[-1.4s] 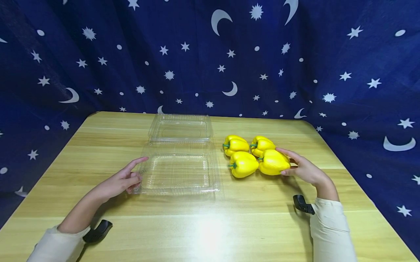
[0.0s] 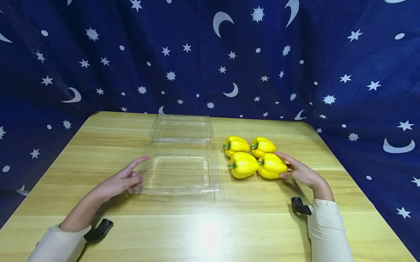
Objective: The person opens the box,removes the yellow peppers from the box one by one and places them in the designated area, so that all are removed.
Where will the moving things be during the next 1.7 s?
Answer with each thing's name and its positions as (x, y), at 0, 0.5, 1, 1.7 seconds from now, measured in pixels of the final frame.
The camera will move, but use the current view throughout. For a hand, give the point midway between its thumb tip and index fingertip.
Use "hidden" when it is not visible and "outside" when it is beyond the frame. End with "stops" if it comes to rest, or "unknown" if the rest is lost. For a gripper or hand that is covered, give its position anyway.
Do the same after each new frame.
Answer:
left hand: (148, 169) (148, 168) (149, 168) (134, 159)
right hand: (284, 165) (286, 165) (286, 166) (303, 165)

